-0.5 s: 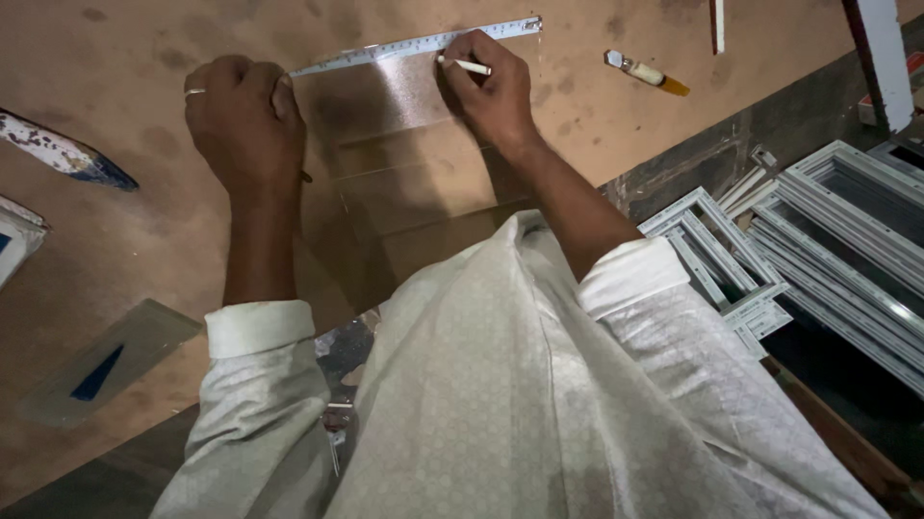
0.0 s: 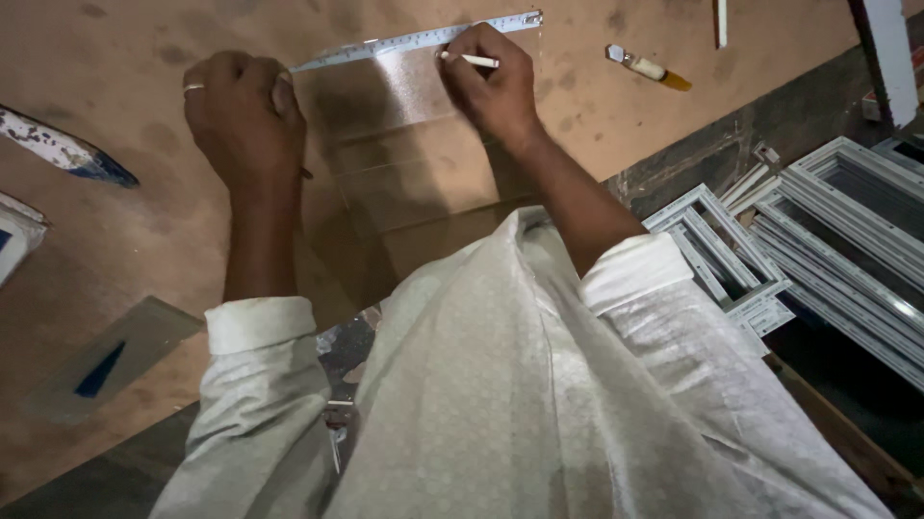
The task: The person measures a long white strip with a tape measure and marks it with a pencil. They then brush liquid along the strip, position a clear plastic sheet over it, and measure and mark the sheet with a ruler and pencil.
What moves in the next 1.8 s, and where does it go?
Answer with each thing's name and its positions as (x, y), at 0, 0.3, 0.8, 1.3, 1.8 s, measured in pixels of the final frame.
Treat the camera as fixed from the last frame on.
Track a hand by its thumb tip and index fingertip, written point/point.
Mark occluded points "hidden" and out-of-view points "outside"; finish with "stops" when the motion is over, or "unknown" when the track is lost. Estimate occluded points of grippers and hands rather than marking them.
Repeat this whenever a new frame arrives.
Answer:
blue tape measure with white blade: (393, 45) (391, 44) (430, 94) (514, 153) (578, 46)
white pencil: (472, 59) (500, 68) (615, 73) (555, 116) outside
left hand: (278, 87)/(276, 83) (277, 84)/(278, 80) (327, 112)/(322, 98) (506, 141)/(494, 146) (601, 68)/(560, 12)
right hand: (455, 57)/(456, 59) (483, 66)/(485, 64) (593, 64)/(601, 49) (531, 124)/(533, 117) (660, 25)/outside

